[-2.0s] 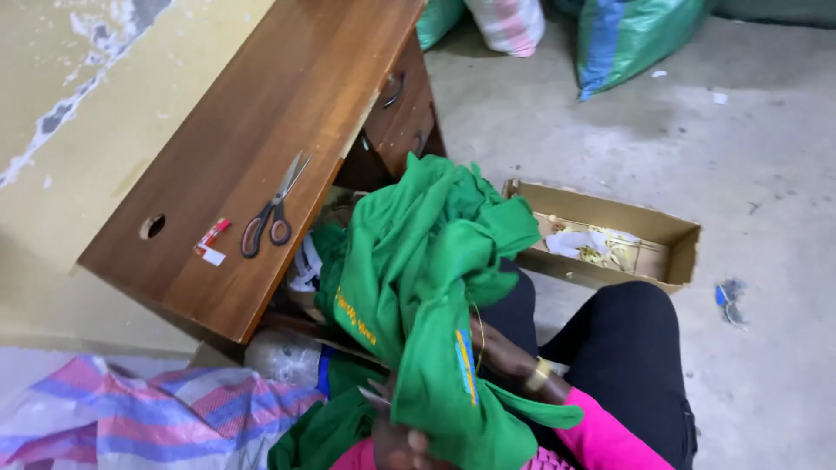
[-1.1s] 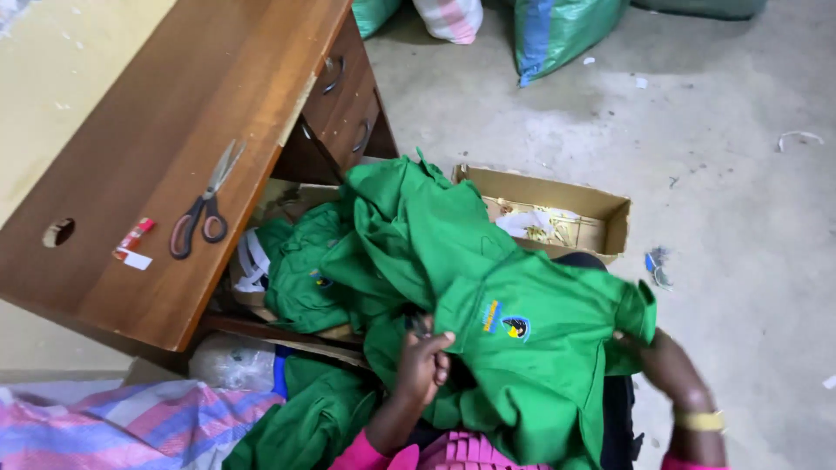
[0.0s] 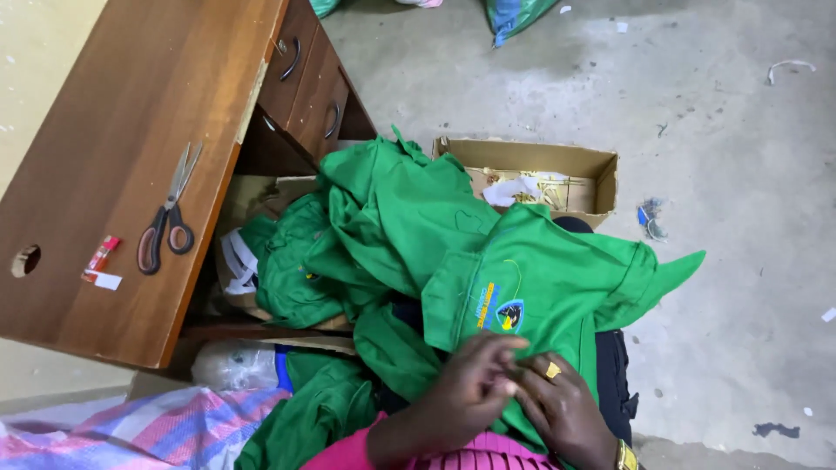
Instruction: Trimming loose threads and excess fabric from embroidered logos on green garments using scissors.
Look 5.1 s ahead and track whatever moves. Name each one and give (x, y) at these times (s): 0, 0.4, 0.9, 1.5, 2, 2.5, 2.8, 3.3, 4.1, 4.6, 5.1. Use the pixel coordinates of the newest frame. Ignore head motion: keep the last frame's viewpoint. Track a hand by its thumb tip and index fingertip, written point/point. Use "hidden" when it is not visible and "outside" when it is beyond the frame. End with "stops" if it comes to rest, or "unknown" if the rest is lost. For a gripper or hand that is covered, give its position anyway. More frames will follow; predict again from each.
green garment with embroidered logo: (496, 268) (485, 262) (478, 263) (479, 258) stops
small pink thread snips: (495, 381) (515, 398) (464, 346) (483, 330) (494, 327) (480, 323) (495, 322) (500, 309) (500, 309) (501, 305) (441, 293)
left hand: (506, 382)/(525, 345) (508, 399)/(534, 378) (483, 350)/(486, 321) (485, 337)/(487, 317) (495, 336)/(497, 316) (482, 334)/(479, 308) (496, 331)/(495, 308) (506, 320)/(503, 303) (504, 321)/(501, 299) (499, 314)/(508, 299) (443, 291)/(455, 280)
right hand: (509, 390)/(502, 368) (525, 341)/(522, 324) (504, 312)/(506, 309) (521, 299)/(521, 316) (524, 299)/(522, 315) (523, 307)/(522, 292) (529, 310)/(528, 311) (526, 304)/(528, 315) (536, 305)/(536, 318) (529, 309)/(527, 320) (556, 228)/(587, 172)

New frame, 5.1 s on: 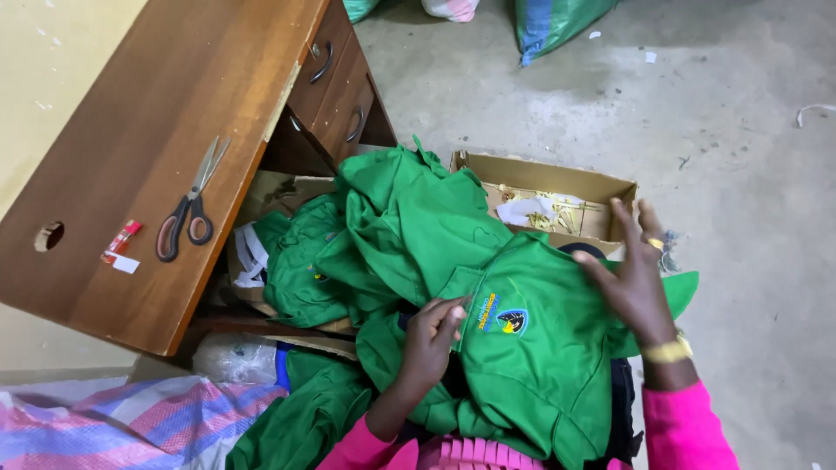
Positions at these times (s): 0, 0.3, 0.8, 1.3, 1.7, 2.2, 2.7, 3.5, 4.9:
green garment with embroidered logo: (490, 277) (473, 289) (486, 283) (485, 288) (485, 284) (485, 283) (487, 284) (477, 291) (479, 294)
small pink thread snips: (455, 311) (471, 340) (497, 338) (422, 292) (473, 362) (512, 370) (513, 362) (472, 365) (490, 365)
left hand: (457, 309)/(469, 299) (510, 356)/(491, 315) (538, 368)/(518, 309) (425, 298)/(423, 291) (490, 360)/(490, 328) (516, 384)/(510, 360) (520, 374)/(511, 350) (491, 362)/(488, 340) (488, 374)/(492, 353)
right hand: (577, 256)/(612, 203) (538, 302)/(528, 307) (546, 317)/(563, 341) (533, 330)/(522, 330) (529, 326)/(517, 302) (526, 314)/(520, 298) (534, 314)/(525, 300) (509, 335)/(495, 317) (541, 325)/(514, 321)

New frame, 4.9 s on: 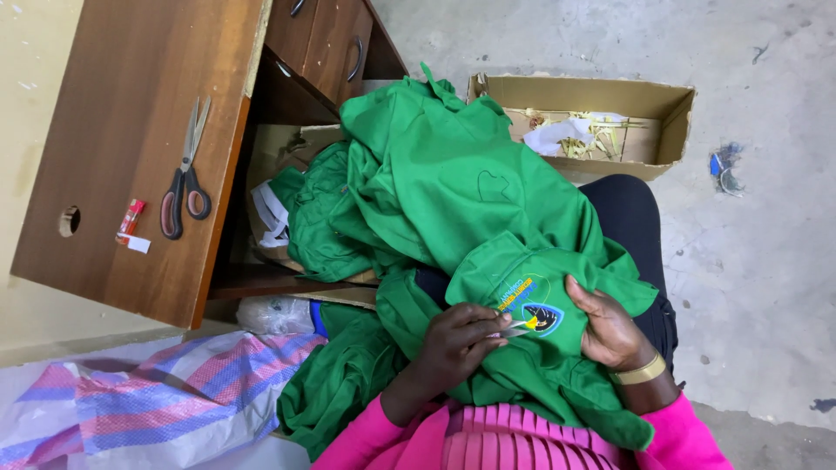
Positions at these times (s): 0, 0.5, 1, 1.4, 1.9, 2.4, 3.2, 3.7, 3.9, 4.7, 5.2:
left hand: (506, 338)/(509, 318) (504, 332)/(510, 315) (502, 329)/(511, 312) (509, 346)/(513, 325) (507, 342)/(511, 321) (508, 341)/(512, 320) (509, 339)/(511, 321) (512, 337)/(513, 319) (514, 337)/(513, 316) (518, 338)/(522, 320) (519, 338)/(523, 328)

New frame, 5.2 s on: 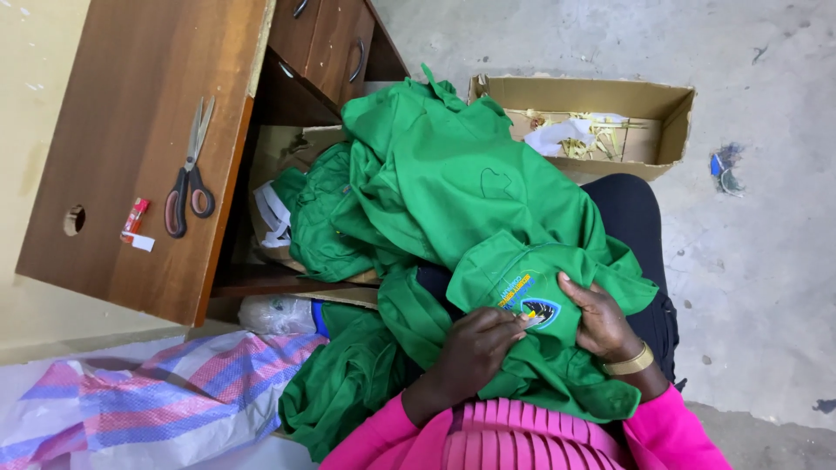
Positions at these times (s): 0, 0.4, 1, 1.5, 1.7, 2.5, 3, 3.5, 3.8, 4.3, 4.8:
small pink thread snips: (521, 321) (514, 318) (510, 317) (496, 328) (503, 323) (510, 328) (463, 308) (499, 328) (440, 294) (483, 310) (490, 302)
left hand: (523, 334)/(527, 324) (510, 326)/(512, 308) (509, 326)/(515, 315) (501, 332)/(500, 313) (502, 328)/(504, 316) (512, 332)/(510, 314) (481, 316)/(475, 286) (495, 322)/(510, 307) (457, 284)/(455, 287) (485, 328)/(481, 299) (491, 322)/(487, 291)
right hand: (560, 276)/(543, 263) (558, 280)/(542, 265) (555, 290)/(540, 266) (543, 316)/(535, 282) (543, 315)/(533, 289) (545, 322)/(535, 290) (561, 329)/(558, 319) (546, 319)/(561, 323) (549, 325)/(537, 303) (564, 306)/(540, 286) (561, 311)/(537, 294)

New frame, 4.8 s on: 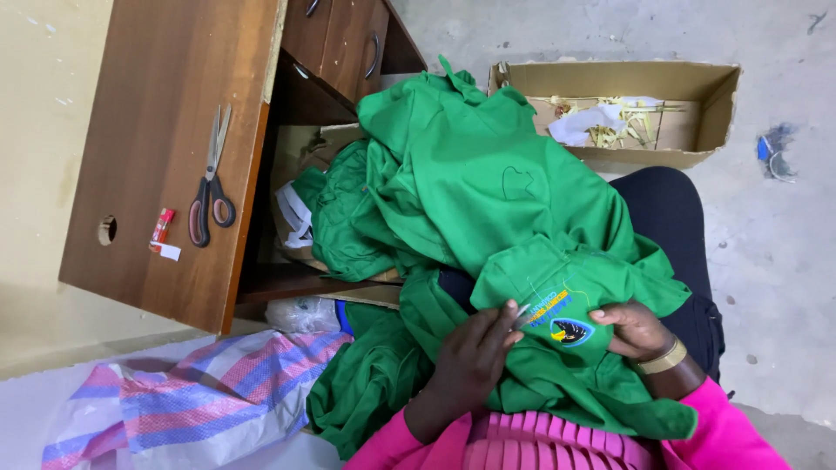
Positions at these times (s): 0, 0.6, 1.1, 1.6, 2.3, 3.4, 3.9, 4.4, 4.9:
small pink thread snips: (516, 316) (500, 325) (473, 346) (500, 332) hidden (513, 339) (514, 335) (517, 350) (519, 344)
left hand: (517, 336)/(513, 305) (516, 323)/(524, 299) (499, 354)/(495, 360) (495, 329)/(504, 325) (438, 294)/(455, 289) (513, 348)/(522, 318) (508, 344)/(522, 320) (525, 356)/(516, 341) (524, 352)/(518, 335)
right hand: (592, 316)/(565, 297) (586, 317)/(569, 284) (584, 331)/(579, 316) (585, 326)/(579, 314) (591, 328)/(561, 285) (592, 324)/(565, 295) (591, 325)/(561, 284) (592, 305)/(567, 280) (595, 310)/(572, 283)

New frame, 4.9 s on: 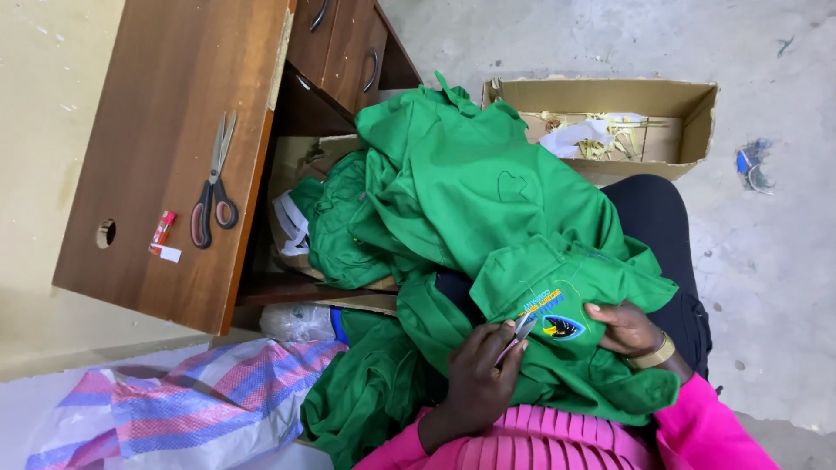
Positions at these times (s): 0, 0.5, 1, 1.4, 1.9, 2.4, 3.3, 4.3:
small pink thread snips: (517, 334) (524, 331) (524, 322) (514, 323) (519, 320) (473, 323) (520, 329) (508, 306)
left hand: (522, 341)/(516, 325) (529, 341)/(519, 327) (528, 333)/(524, 322) (519, 334)/(508, 321) (522, 332)/(516, 320) (508, 328)/(495, 297) (533, 320)/(534, 309) (507, 300)/(513, 302)
right hand: (588, 308)/(565, 283) (584, 307)/(560, 286) (584, 301)/(562, 280) (587, 301)/(562, 277) (590, 307)/(564, 288) (585, 310)/(562, 270) (581, 296)/(555, 284) (565, 333)/(544, 283)

